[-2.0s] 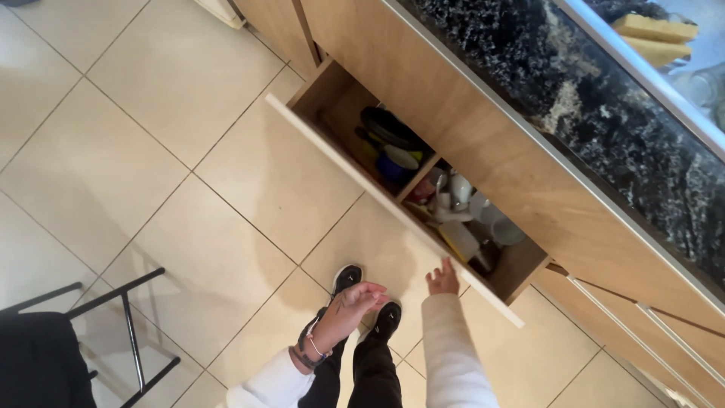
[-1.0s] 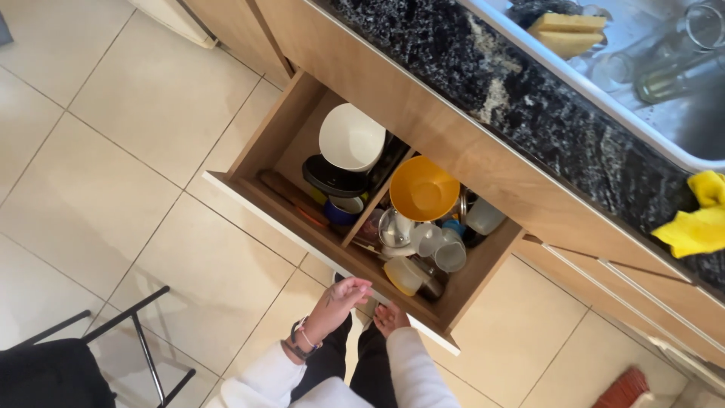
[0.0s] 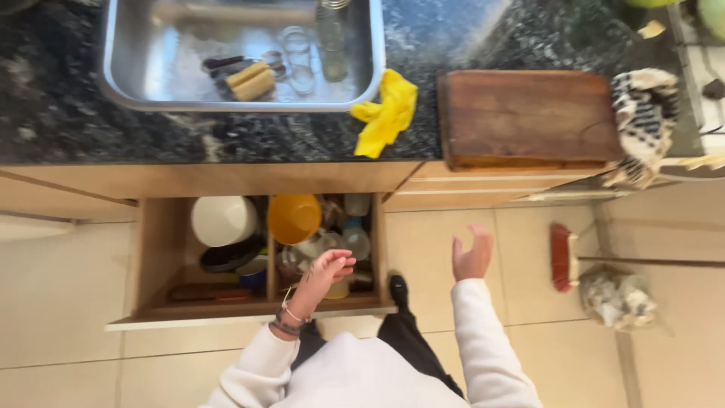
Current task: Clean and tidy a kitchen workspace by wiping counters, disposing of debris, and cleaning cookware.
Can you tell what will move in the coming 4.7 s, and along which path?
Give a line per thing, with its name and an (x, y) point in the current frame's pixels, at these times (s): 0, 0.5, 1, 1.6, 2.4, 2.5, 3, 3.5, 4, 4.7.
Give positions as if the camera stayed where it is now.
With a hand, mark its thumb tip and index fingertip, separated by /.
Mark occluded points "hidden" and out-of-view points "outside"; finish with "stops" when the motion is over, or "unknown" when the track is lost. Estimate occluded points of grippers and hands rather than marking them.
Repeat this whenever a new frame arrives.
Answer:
stack of wooden cutting boards: (529, 119) (510, 127) (527, 126) (460, 207) (237, 317) (220, 308) (205, 287) (202, 271) (204, 271) (212, 270)
small blue saucepan: (254, 272) (254, 272) (254, 272) (254, 272) (254, 272) (254, 272) (254, 272) (254, 272) (277, 252) (267, 237)
left hand: (341, 262)/(349, 258) (444, 149)/(438, 168) (480, 147)/(472, 167) (423, 241)/(423, 249) (171, 326)/(174, 324) (182, 315)/(173, 311) (216, 300)/(222, 283) (208, 290)/(215, 281) (218, 282)/(220, 275) (222, 278)/(225, 271)
right hand: (455, 239)/(470, 227) (520, 175)/(528, 143) (544, 165)/(545, 140) (508, 244)/(520, 226) (286, 324)/(278, 304) (268, 324)/(261, 303) (226, 307)/(221, 289) (275, 271)/(282, 266) (283, 262)/(284, 252) (279, 237)/(277, 237)

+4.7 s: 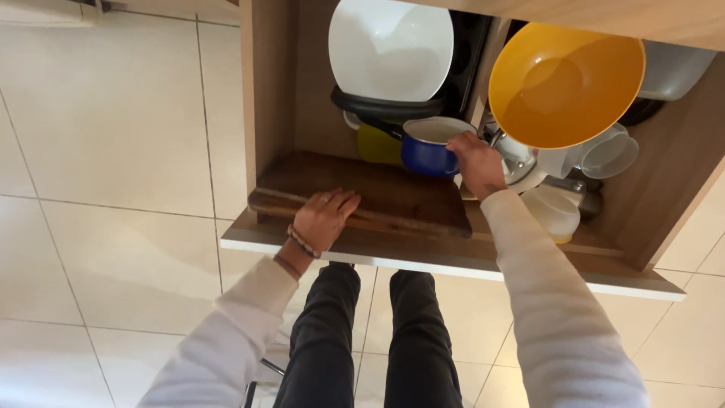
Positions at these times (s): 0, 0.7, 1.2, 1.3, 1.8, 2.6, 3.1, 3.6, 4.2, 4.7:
stack of wooden cutting boards: (360, 198) (366, 199) (372, 199) (374, 195) (369, 181) (317, 221) stops
small blue saucepan: (437, 146) (450, 158) (454, 153) (454, 149) (457, 151) (464, 170) (490, 176) (536, 216) (577, 230) (586, 227)
lime green plastic cutting board: (379, 145) (379, 145) (379, 145) (379, 145) (379, 145) (403, 144) (420, 143) (447, 123) stops
left hand: (348, 210)/(357, 198) (348, 203)/(357, 190) (355, 204)/(366, 193) (356, 204)/(367, 194) (350, 188)/(373, 174) (380, 136)/(376, 124) (380, 151)/(379, 146) (389, 188)/(389, 173) (377, 238)/(378, 220) (394, 272)/(387, 245)
right hand: (453, 151)/(449, 149) (462, 164)/(462, 159) (464, 157)/(465, 152) (464, 156)/(466, 151) (466, 155)/(467, 150) (468, 184)/(469, 179) (492, 196)/(493, 190) (548, 244)/(546, 238) (584, 254)/(586, 260) (581, 246)/(606, 222)

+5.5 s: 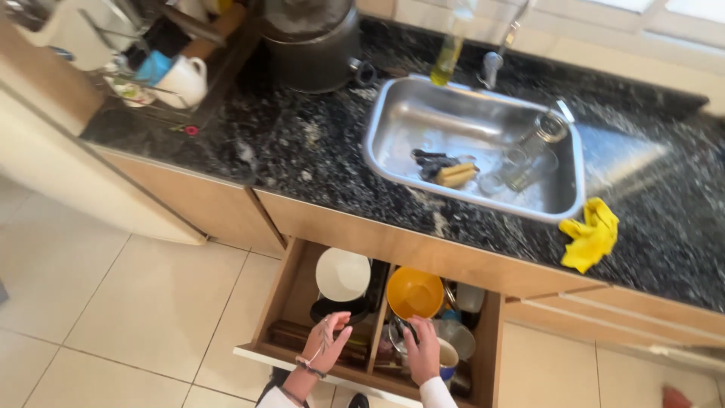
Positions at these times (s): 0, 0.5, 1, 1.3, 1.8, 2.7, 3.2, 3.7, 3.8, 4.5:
glass pot lid: (308, 11) (308, 11) (308, 11) (321, 14) (335, 11) (498, 118) (496, 149) (498, 147) (490, 146) (484, 130)
left hand: (350, 329)/(348, 315) (288, 183)/(274, 163) (292, 173)/(275, 151) (292, 171)/(275, 148) (290, 167)/(275, 144) (353, 226)/(345, 199) (501, 227)/(491, 190) (503, 151)/(500, 157) (487, 140)/(488, 151) (481, 136)/(468, 152)
right hand: (406, 330)/(410, 321) (356, 175)/(360, 168) (334, 44)/(339, 37) (342, 12)/outside (378, 23)/(376, 11) (523, 144)/(527, 143) (504, 181)/(508, 182) (496, 186)/(501, 179) (494, 188)/(503, 176) outside

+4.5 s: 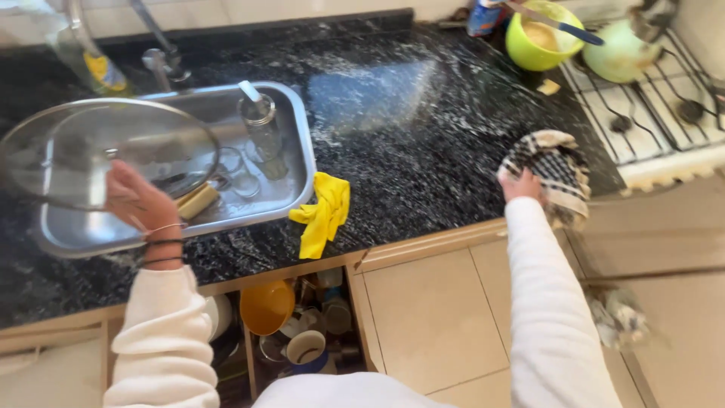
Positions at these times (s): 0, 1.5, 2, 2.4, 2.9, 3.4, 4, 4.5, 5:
glass pot lid: (110, 154) (96, 232) (144, 250) (131, 304) (147, 235) (138, 255) (172, 287) (109, 297) (146, 333)
black and white checkered dish towel: (548, 172) (157, 315) (197, 315) (185, 342) (196, 308) (184, 324) (213, 302) (186, 317) (97, 396)
left hand: (114, 161)/(133, 178) (110, 233)/(143, 250) (106, 242)/(123, 269) (182, 300)/(195, 300) (125, 291)/(117, 278) (112, 263)/(143, 279) (221, 296)/(219, 290) (154, 329)/(154, 320) (175, 327)/(153, 344)
right hand: (501, 178)/(525, 168) (218, 258)/(226, 233) (253, 281)/(260, 265) (196, 252)/(214, 227) (254, 263)/(267, 235) (236, 278)/(245, 251) (232, 240)/(228, 211) (205, 228)/(215, 226) (169, 304)/(169, 246)

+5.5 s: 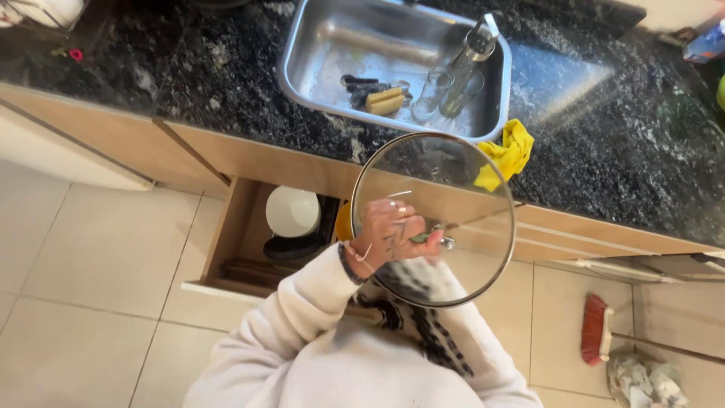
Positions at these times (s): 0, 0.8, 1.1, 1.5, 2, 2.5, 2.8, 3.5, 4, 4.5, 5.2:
glass pot lid: (433, 220) (415, 224) (431, 211) (450, 222) (389, 211) (393, 210) (395, 209) (380, 216) (396, 220) (399, 183) (385, 198)
black and white checkered dish towel: (425, 300) (410, 262) (449, 230) (450, 231) (410, 281) (473, 231) (439, 222) (438, 251) (457, 232) (417, 247) (440, 233)
left hand: (437, 231)/(408, 237) (434, 225)/(405, 231) (438, 232)/(405, 235) (447, 251)/(414, 249) (410, 194)/(389, 201) (418, 218)/(388, 226) (404, 185)/(399, 197) (402, 213)/(384, 226) (425, 254)/(396, 248) (311, 210)/(331, 196) (307, 199)/(321, 217)
right hand: (450, 205)/(460, 165) (457, 242)/(466, 214) (453, 240)/(462, 213) (449, 241)/(459, 216) (447, 245)/(458, 222) (414, 216)/(425, 189) (418, 223)/(430, 198) (467, 225)/(464, 216) (441, 201)/(440, 175) (460, 215)/(457, 204) (450, 178)/(456, 132)

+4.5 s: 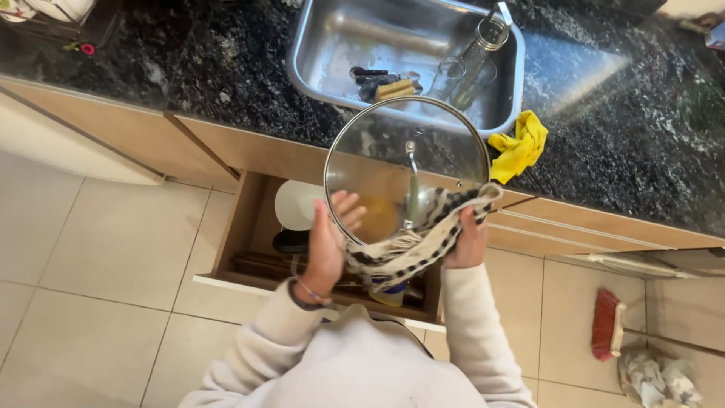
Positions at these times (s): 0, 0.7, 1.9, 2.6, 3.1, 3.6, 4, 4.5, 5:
small blue saucepan: (389, 286) (389, 286) (389, 286) (389, 286) (389, 286) (389, 286) (389, 286) (396, 266) (369, 266)
glass pot lid: (407, 173) (393, 189) (383, 222) (373, 209) (396, 268) (427, 271) (430, 239) (437, 229) (428, 244)
black and white checkered dish towel: (425, 238) (449, 225) (393, 223) (448, 245) (394, 327) (429, 318) (432, 283) (434, 275) (423, 289)
left hand: (317, 203)/(337, 188) (313, 192)/(328, 210) (345, 203)/(337, 221) (340, 197)/(341, 214) (367, 250)/(370, 265) (374, 251)/(369, 259) (388, 261)/(382, 267) (389, 281)/(381, 275) (355, 258)/(353, 252)
right hand: (470, 206)/(466, 194) (460, 167)/(466, 119) (386, 238)/(370, 217) (486, 231)/(475, 229) (403, 283)/(398, 284) (445, 280)/(440, 283) (446, 244)/(440, 249) (449, 236)/(443, 240) (437, 253)/(434, 258)

